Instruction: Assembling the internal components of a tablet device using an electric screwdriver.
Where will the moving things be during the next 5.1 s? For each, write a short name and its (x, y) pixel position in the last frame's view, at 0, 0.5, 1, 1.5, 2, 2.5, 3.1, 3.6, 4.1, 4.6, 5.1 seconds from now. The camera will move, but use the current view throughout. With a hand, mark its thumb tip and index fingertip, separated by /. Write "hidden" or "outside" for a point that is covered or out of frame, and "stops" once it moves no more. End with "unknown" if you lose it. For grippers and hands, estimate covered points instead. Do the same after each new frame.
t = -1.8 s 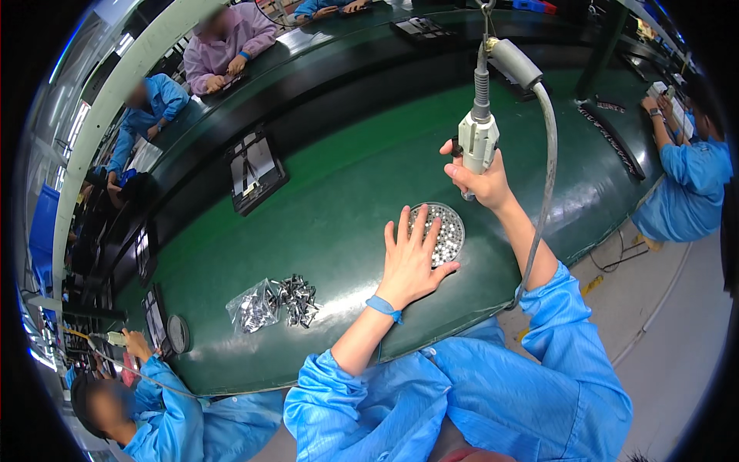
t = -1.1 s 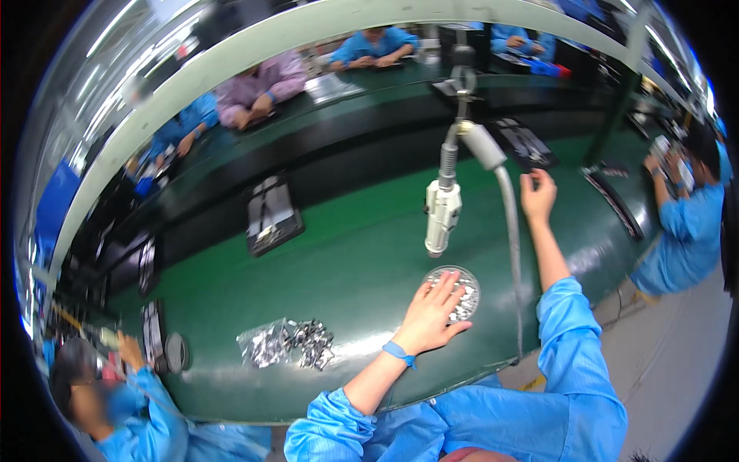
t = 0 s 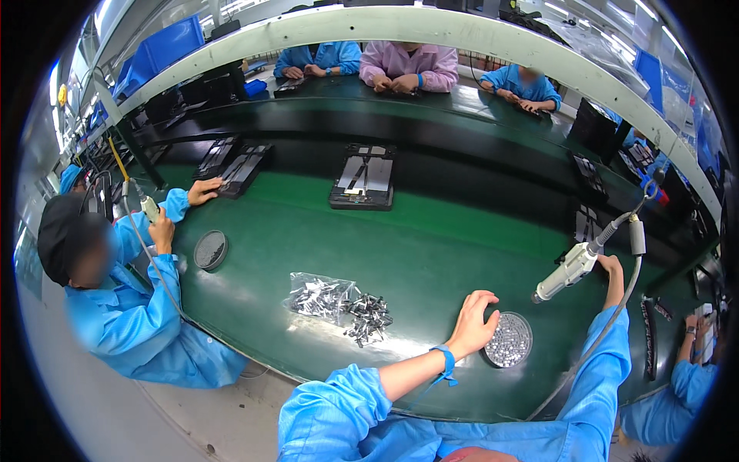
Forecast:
white corded electric screwdriver: (568, 271) (568, 271) (544, 275) (565, 297) (565, 307) (563, 309) (561, 309) (555, 319) (558, 310) (580, 310) (581, 309)
open black tablet with silver battery: (588, 226) (525, 219) (471, 237) (447, 307) (438, 349) stops
left hand: (495, 313)/(495, 300) (485, 277)/(474, 262) (457, 261)/(435, 244) (414, 351)/(393, 323) (376, 374)/(369, 359) (419, 363)/(413, 330) (422, 365)/(417, 339) (421, 368)/(420, 342) (425, 367)/(422, 341) (356, 344)/(357, 341) (354, 325)/(356, 322)
right hand: (590, 248)/(597, 253) (548, 238)/(545, 239) (503, 308)/(519, 256) (526, 317)/(532, 292) (528, 312)/(535, 294) (528, 309)/(535, 296) (526, 310)/(532, 297) (524, 311)/(533, 302) (517, 316)/(531, 295) (546, 311)/(556, 290) (547, 312)/(559, 290)

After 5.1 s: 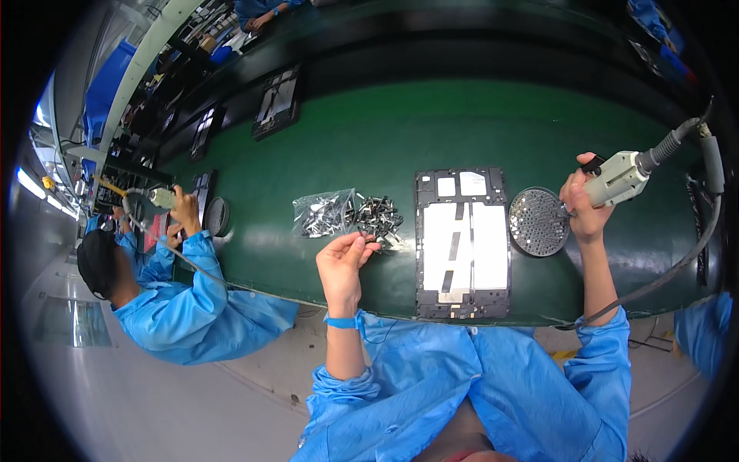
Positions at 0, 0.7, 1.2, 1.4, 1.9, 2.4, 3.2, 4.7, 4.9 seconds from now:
white corded electric screwdriver: (613, 180) (626, 185) (618, 183) (614, 183) (379, 149) (370, 156) (373, 166) (375, 152) (375, 114)
open black tablet with silver battery: (462, 244) (462, 244) (462, 244) (462, 244) (462, 244) (462, 244) (462, 244) (454, 284) (460, 273)
small black flex cable part: (368, 237) (420, 172) (423, 169) (422, 177) (442, 207) (446, 210) (443, 211) hidden hidden
left hand: (360, 237)/(363, 232) (413, 173)/(414, 169) (417, 172)/(418, 167) (414, 180)/(415, 174) (434, 207)/(436, 203) (437, 209)/(436, 208) (436, 210)/(436, 207) (448, 331)/(436, 296) (454, 327)/(438, 296)
right hand: (572, 185)/(581, 156) (575, 185)/(583, 156) (575, 185)/(584, 156) (577, 183)/(583, 156) (440, 166)/(446, 145) (433, 172)/(439, 153) (427, 182)/(434, 163) (436, 159)/(446, 134) (454, 136)/(463, 105)

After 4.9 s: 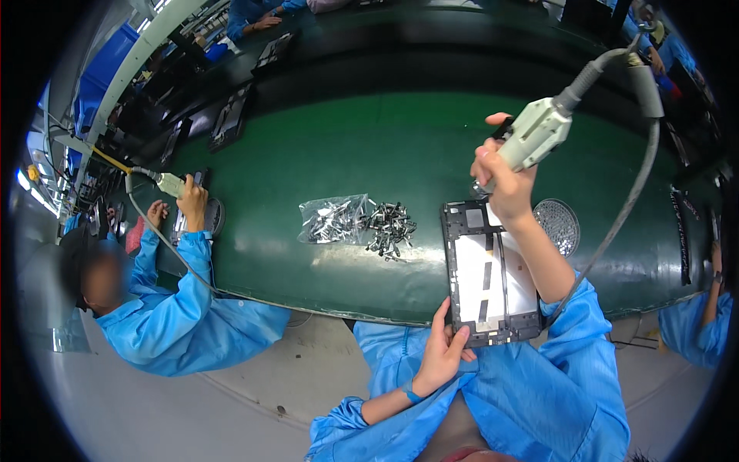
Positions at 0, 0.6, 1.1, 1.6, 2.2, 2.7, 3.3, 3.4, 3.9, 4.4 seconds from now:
white corded electric screwdriver: (531, 135) (662, 135) (595, 103) (600, 140) stops
open black tablet with silver battery: (491, 274) (464, 61) stops
left hand: (466, 329)/(447, 300) (469, 157)/(436, 134) (472, 152)/(450, 122) (509, 183)/(496, 194) (506, 180)/(482, 202) (498, 176)/(484, 202) (501, 179)/(479, 200) (498, 175)/(477, 199) (504, 176)/(485, 198) (511, 174)/(494, 196)
right hand: (481, 149)/(489, 121) (597, 112)/(602, 102) (535, 109)/(543, 92) (572, 170)/(582, 174) (568, 177)/(585, 195) (565, 176)/(579, 194) (565, 179)/(573, 176) (565, 179)/(571, 174) (569, 179)/(572, 171) (577, 178)/(577, 171)

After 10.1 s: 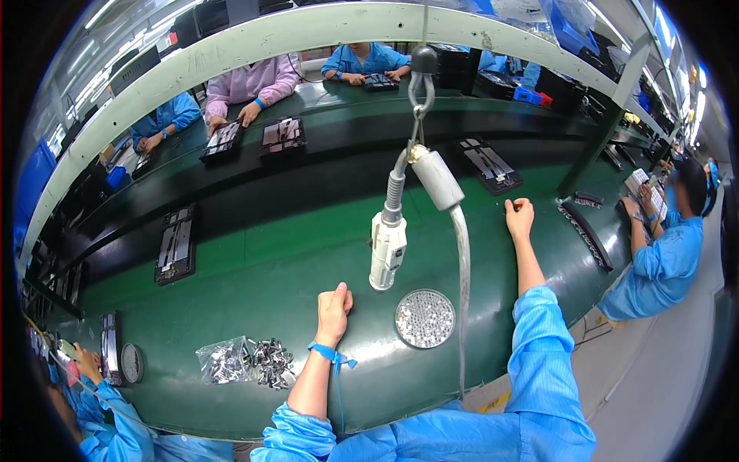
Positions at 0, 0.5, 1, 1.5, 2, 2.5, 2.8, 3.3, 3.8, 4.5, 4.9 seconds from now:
white corded electric screwdriver: (387, 249) (387, 249) (387, 249) (387, 249) (425, 276) (478, 296) (474, 291) (463, 287) (460, 284) (458, 287) (450, 285)
open black tablet with silver battery: (490, 165) (481, 162) (429, 170) (330, 242) (332, 244) (339, 355) (359, 365) (367, 362) stops
left hand: (341, 283)/(342, 312) (339, 287)/(343, 314) (336, 276)/(348, 295) (316, 266)/(298, 259) (316, 269)/(298, 254) (324, 406)/(295, 381) (342, 413)/(316, 390) (340, 403)/(321, 383) (332, 402)/(322, 390) stops
right hand: (506, 201)/(515, 204) (495, 182)/(520, 173) (443, 175)/(444, 184) (384, 232)/(377, 218) (390, 272)/(397, 259) (426, 293)/(429, 277) (426, 285)/(427, 274) (424, 283)/(421, 272) (424, 285)/(422, 273) (418, 283)/(421, 273) (419, 293)/(420, 285)

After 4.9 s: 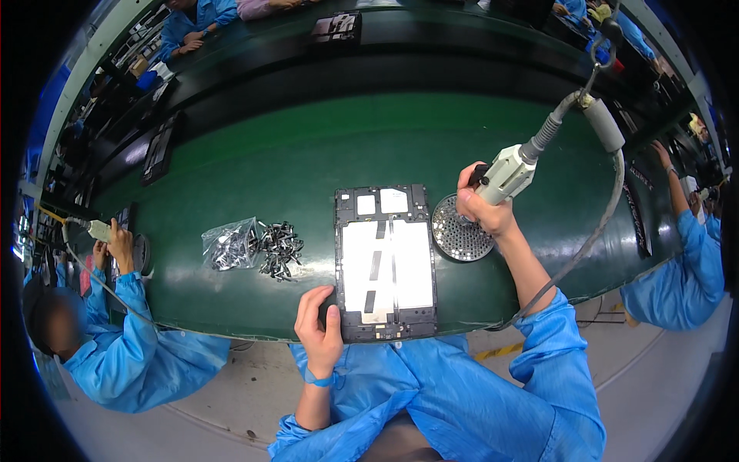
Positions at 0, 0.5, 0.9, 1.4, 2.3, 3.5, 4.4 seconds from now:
white corded electric screwdriver: (506, 174) (498, 167) (501, 177) (523, 167) (465, 110) (521, 92) (489, 90)
small black flex cable part: hidden hidden hidden hidden (287, 275) (334, 190) (349, 194)
left hand: (334, 305)/(330, 291) (337, 306)/(333, 292) (338, 306)/(333, 292) (335, 303)/(331, 290) (286, 281)/(280, 274) (326, 195)/(326, 192) (342, 194)/(340, 195)
right hand: (459, 193)/(462, 184) (455, 192)/(459, 184) (455, 189)/(461, 183) (474, 183)/(479, 159) (408, 139)/(408, 122) (456, 113)/(458, 95) (422, 114)/(422, 99)

